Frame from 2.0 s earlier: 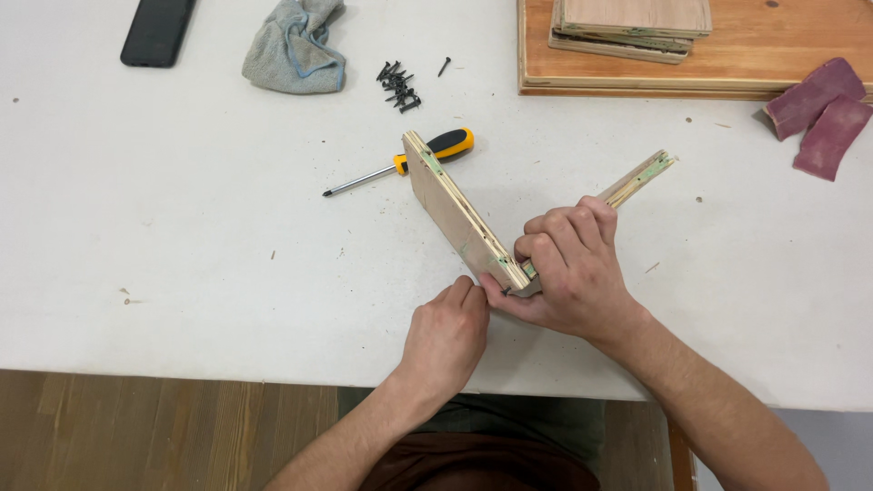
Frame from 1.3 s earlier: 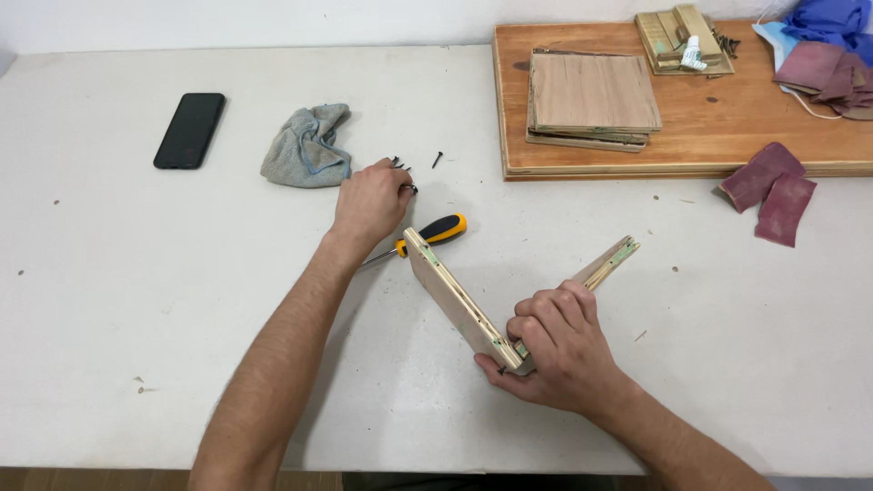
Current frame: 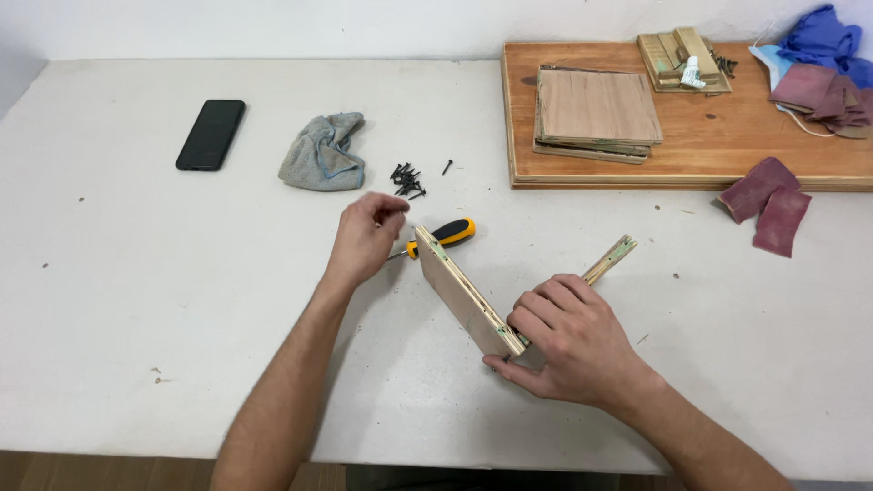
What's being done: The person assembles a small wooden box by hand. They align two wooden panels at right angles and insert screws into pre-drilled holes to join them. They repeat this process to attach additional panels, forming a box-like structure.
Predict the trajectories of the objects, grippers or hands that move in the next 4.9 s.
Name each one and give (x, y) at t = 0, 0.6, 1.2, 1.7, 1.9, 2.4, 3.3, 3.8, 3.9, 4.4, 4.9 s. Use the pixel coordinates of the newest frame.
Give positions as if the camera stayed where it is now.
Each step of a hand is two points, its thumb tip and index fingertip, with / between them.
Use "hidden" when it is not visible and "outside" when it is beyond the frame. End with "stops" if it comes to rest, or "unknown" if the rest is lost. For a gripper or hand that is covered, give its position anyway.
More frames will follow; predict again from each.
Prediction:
black screw: hidden (464, 362) (495, 366) (493, 369) (495, 366) (495, 364) (499, 363) (499, 360) (499, 360) (497, 350) (494, 352)
left hand: (394, 210)/(407, 205) (462, 373)/(454, 352) (484, 373)/(492, 370) (501, 380)/(487, 366) (494, 372)/(494, 368) (502, 378)/(496, 366) (497, 363)/(500, 378) (499, 365)/(500, 372) (497, 360)/(506, 386) (490, 368)/(486, 381) (495, 370)/(494, 388)
right hand: (485, 355)/(521, 330) (510, 389)/(477, 314) (499, 365)/(518, 317) (500, 363)/(528, 325) stops

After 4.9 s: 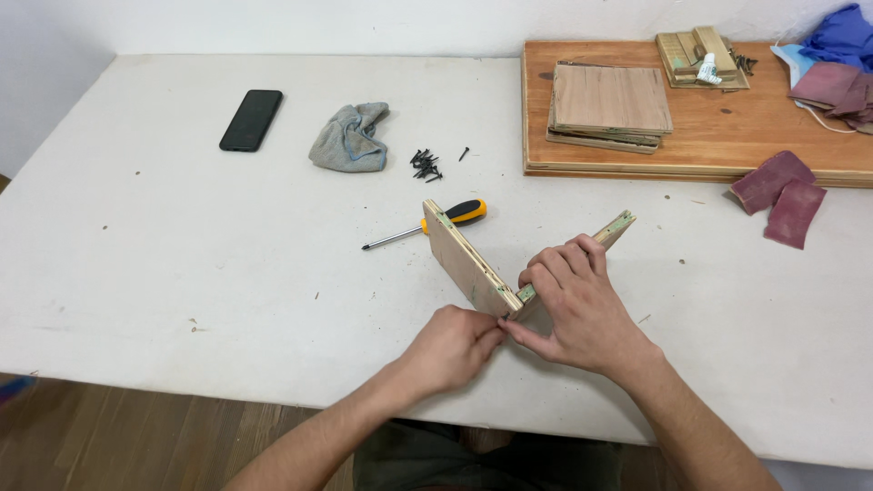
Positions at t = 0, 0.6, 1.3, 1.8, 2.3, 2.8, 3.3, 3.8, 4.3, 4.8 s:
left hand: (500, 339)/(497, 356) (498, 333)/(497, 356) (498, 332)/(490, 353) (501, 334)/(498, 357) (501, 332)/(501, 354) (506, 331)/(504, 359) (506, 331)/(507, 358) (507, 334)/(514, 359) (501, 328)/(491, 340) (503, 326)/(487, 342)

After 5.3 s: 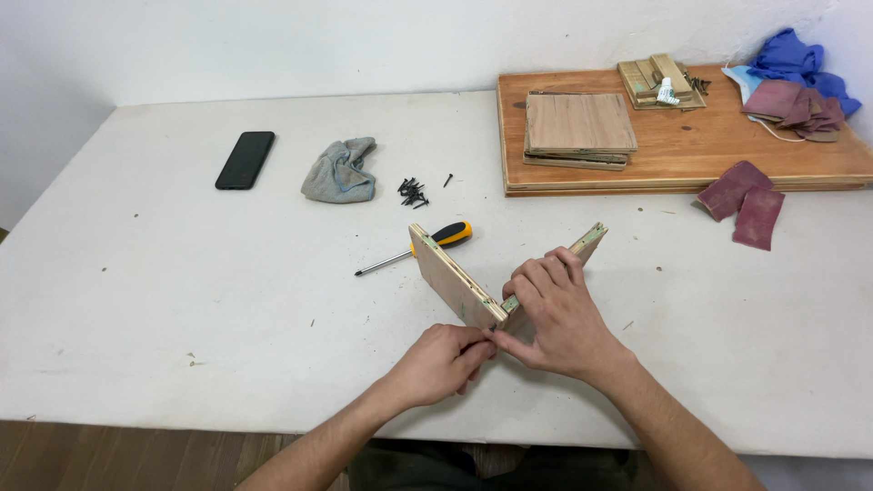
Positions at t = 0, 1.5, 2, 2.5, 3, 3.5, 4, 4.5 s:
L-shaped pair of joined plywood panels: (468, 293) (530, 326) (544, 319) (544, 319) (544, 319) (544, 319) (567, 266) (567, 260)
single plywood panel: (580, 121) (580, 121) (580, 121) (572, 125) (445, 146) (400, 200) (392, 217) (386, 252)
black screw: (488, 333) hidden (565, 347) (565, 347) (565, 347) (565, 347) hidden hidden
left hand: (488, 346)/(486, 367) (408, 236)/(417, 227) (398, 346)/(402, 335) (406, 253)/(411, 244) (350, 135)/(400, 130) (353, 208)/(341, 174) (341, 217)/(345, 179) (356, 236)/(352, 226)
right hand: (491, 332)/(514, 298) (544, 334)/(550, 313) (610, 182)/(606, 161) (582, 164)/(577, 136) (519, 159)/(493, 136) (509, 263)/(497, 230) (493, 326)/(510, 314) (502, 357)/(503, 327)

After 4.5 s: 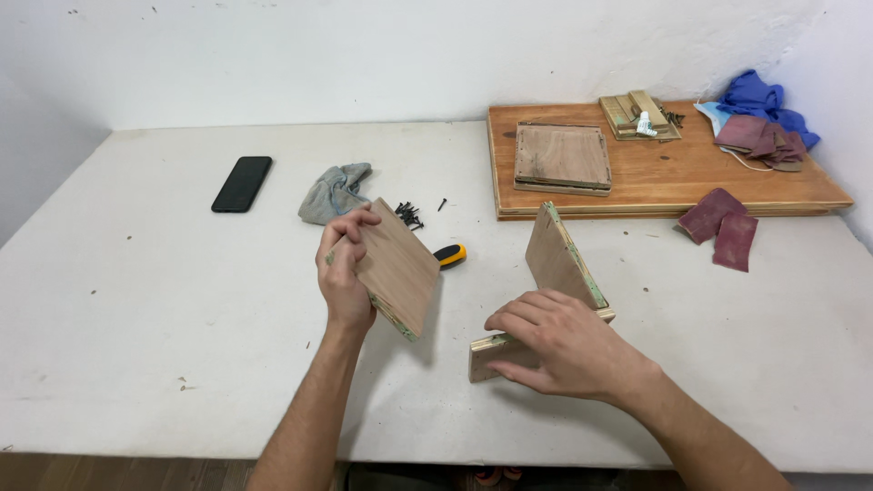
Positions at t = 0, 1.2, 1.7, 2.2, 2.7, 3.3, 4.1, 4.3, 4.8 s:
L-shaped pair of joined plywood panels: (565, 277) (559, 278) (569, 278) (602, 289) (610, 295) (598, 290) (587, 286) stops
single plywood panel: (391, 269) (453, 288) (461, 288) (488, 287) (500, 279) (487, 272) (442, 245) (434, 238) (448, 245)
left hand: (363, 253)/(358, 243) (455, 222)/(443, 234) (459, 211)/(457, 235) (496, 204)/(494, 237) (507, 205)/(505, 238) (480, 206)/(498, 241) (434, 210)/(448, 219) (428, 209)/(446, 220) (428, 202)/(458, 213)
right hand: (506, 371)/(505, 342) (503, 361)/(511, 342) (505, 352)/(512, 334) (509, 342)/(537, 323) (507, 343)/(539, 327) (499, 349)/(488, 292) (468, 338)/(476, 272) (468, 319)/(453, 265) (469, 318)/(459, 305)

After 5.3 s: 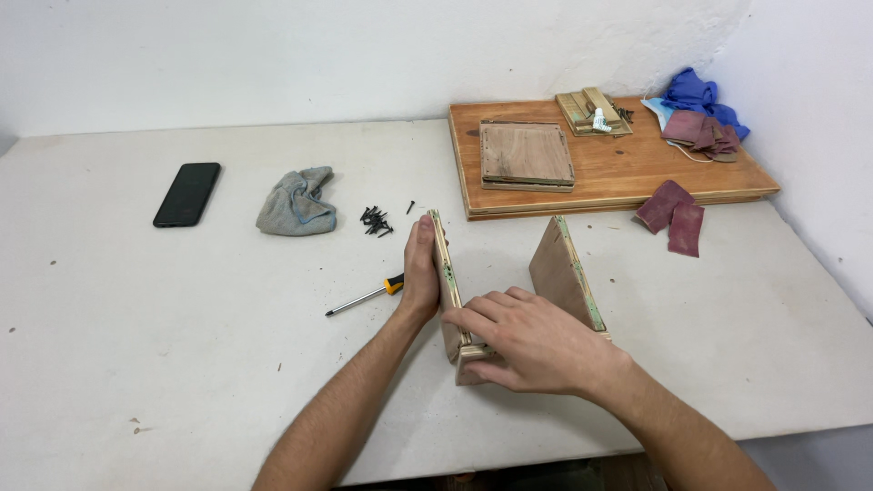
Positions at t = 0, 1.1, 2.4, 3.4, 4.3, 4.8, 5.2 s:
black screw: hidden hidden hidden hidden (401, 307) (429, 320) hidden
left hand: (423, 220)/(441, 238) (429, 228)/(444, 252) (421, 219)/(443, 246) (405, 198)/(401, 201) (405, 316)/(409, 316) (429, 330)/(432, 334) (429, 315)/(436, 313)
right hand: (476, 380)/(468, 337) (468, 369)/(458, 328) (455, 357)/(446, 316) (446, 360)/(445, 317) (450, 363)/(438, 313) (449, 360)/(441, 319) (449, 364)/(432, 314)

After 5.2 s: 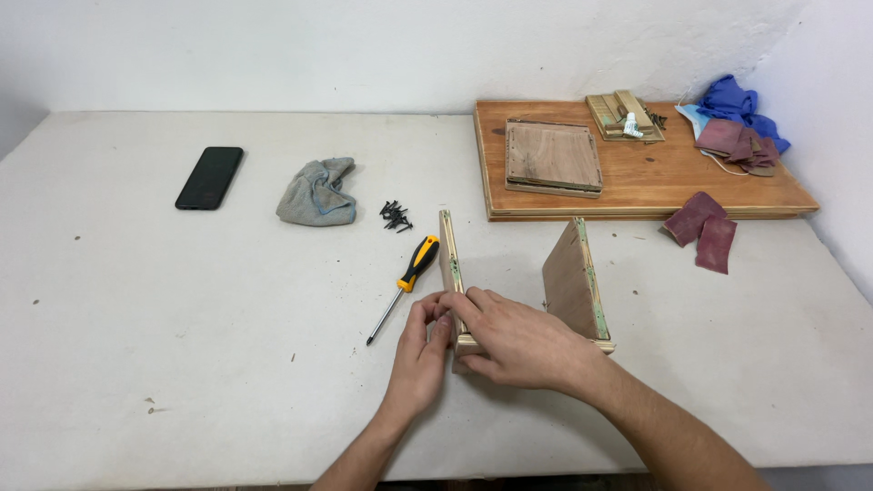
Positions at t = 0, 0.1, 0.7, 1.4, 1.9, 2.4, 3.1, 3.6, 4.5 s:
black screw: hidden hidden hidden hidden hidden hidden hidden (405, 229) (458, 362)
left hand: (444, 313)/(451, 312) (441, 312)/(448, 312) (443, 205)/(447, 207) (446, 205)/(447, 205) (448, 205)/(447, 210) (442, 209)/(444, 210) (444, 214)/(447, 215) (411, 252)/(415, 251) (457, 366)/(460, 370)
right hand: (462, 365)/(447, 313) (472, 364)/(468, 325) (473, 363)/(463, 317) (469, 360)/(465, 317) (462, 363)/(457, 318) (466, 365)/(466, 323) (467, 364)/(468, 322) (470, 366)/(467, 320) (463, 361)/(451, 318)

